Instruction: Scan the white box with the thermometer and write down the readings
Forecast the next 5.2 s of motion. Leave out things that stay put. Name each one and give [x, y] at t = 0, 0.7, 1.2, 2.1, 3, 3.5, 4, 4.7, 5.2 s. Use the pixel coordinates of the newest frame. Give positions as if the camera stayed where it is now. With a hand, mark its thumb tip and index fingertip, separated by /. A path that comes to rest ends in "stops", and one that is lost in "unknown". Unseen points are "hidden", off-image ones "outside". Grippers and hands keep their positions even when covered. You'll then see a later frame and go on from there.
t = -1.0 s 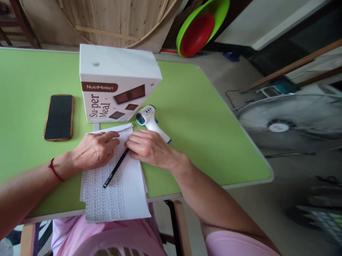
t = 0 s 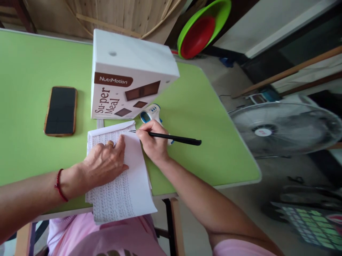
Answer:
black pen: [167, 137] [159, 138] [159, 138] [160, 137] [163, 138] [161, 137] [162, 137] [161, 138] [163, 150]
right hand: [139, 129]/[142, 135] [132, 131]/[137, 136] [131, 131]/[137, 137] [133, 131]/[138, 137] [135, 131]/[139, 137] [135, 131]/[139, 136] [135, 130]/[139, 136] [134, 131]/[139, 136] [146, 129]/[142, 128]

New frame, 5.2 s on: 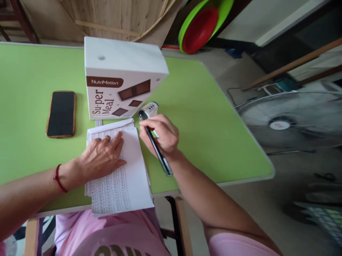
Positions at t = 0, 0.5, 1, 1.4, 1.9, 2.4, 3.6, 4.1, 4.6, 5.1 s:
white Super Meal box: [123, 80] [123, 80] [119, 84] [122, 85] [123, 84] [125, 86] [126, 89] [122, 85] [114, 81] [114, 81]
white and blue infrared thermometer: [152, 115] [152, 115] [157, 112] [167, 118] [183, 107] [142, 132] [138, 135] [152, 127] [182, 111] [173, 112]
black pen: [157, 147] [107, 158] [104, 149] stops
left hand: [121, 158]/[119, 143] [98, 112]/[84, 95] [106, 113]/[96, 96] [106, 106]/[101, 101] [104, 107]/[103, 112] [108, 115]/[103, 111] [113, 121]/[107, 108] [109, 114]/[104, 103] [105, 112]/[97, 97] [101, 113]/[91, 93]
right hand: [142, 128]/[138, 127] [120, 149]/[122, 147] [139, 125]/[148, 113] [153, 125]/[173, 113] [168, 120]/[160, 107] [132, 138]/[125, 132] [127, 141]/[124, 137] [138, 133]/[140, 130] [161, 117]/[167, 120] [157, 119]/[162, 119]

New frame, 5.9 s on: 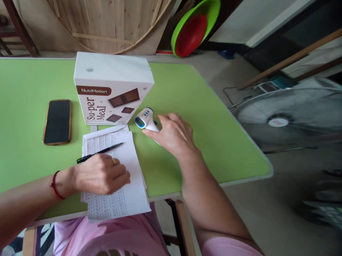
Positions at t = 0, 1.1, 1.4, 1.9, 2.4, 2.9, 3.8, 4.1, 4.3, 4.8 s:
black pen: [100, 152] [158, 133] [157, 134] [153, 136] [152, 137] [152, 137] [154, 136] [153, 136] [153, 136] [156, 135]
left hand: [129, 177]/[123, 178] [121, 166]/[120, 145] stops
right hand: [145, 129]/[153, 125] [133, 133]/[136, 132] [134, 132]/[135, 132] [130, 133]/[135, 138] [129, 133]/[133, 138] [130, 133]/[134, 137] [131, 132]/[135, 138] [131, 133]/[136, 138] [132, 133]/[136, 138] [134, 132]/[138, 138]

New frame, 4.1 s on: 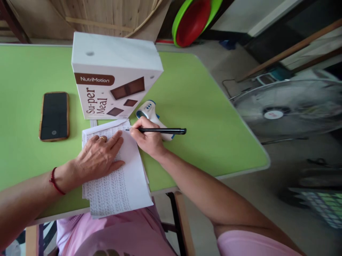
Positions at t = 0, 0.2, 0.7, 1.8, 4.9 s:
white Super Meal box: [114, 78] [114, 78] [114, 78] [114, 78] [112, 84]
black pen: [156, 130] [157, 130] [160, 129] [158, 130] [112, 165]
left hand: [120, 161]/[119, 141] [120, 161]/[120, 141] [120, 160]/[120, 140] [121, 161]/[120, 140] [98, 117]/[85, 85]
right hand: [132, 127]/[137, 133] [133, 128]/[138, 133] [135, 126]/[139, 132] [134, 126]/[139, 132] [145, 126]/[156, 127]

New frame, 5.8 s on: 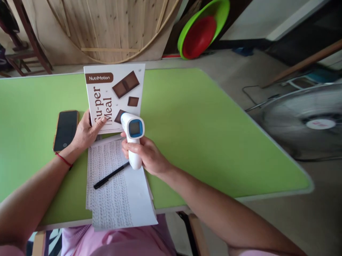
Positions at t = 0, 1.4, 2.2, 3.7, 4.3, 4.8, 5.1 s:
white and blue infrared thermometer: [134, 138] [157, 130] [161, 128] [156, 133] stops
black pen: [113, 175] [113, 175] [113, 175] [163, 137] [158, 143] stops
left hand: [106, 117]/[101, 115] [106, 119]/[98, 112] [103, 122]/[98, 111] [128, 167]/[129, 153] [124, 162]/[127, 156] stops
right hand: [124, 144]/[127, 145] [143, 136]/[150, 136] [154, 134]/[161, 134] [139, 139]/[141, 138] [137, 141]/[140, 145] stops

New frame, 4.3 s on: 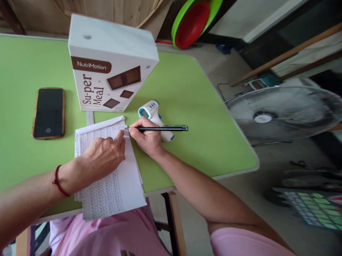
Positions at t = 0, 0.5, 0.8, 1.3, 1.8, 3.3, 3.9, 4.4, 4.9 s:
black pen: [157, 129] [155, 129] [155, 130] [156, 129] [156, 129] [159, 126] [158, 127] [161, 127] [136, 141]
right hand: [131, 127]/[134, 132] [129, 127]/[133, 132] [130, 127]/[133, 132] [132, 126]/[134, 132] [132, 127]/[134, 132] [134, 126]/[138, 132] [134, 126]/[136, 131] [136, 125]/[137, 131] [135, 125]/[134, 118]

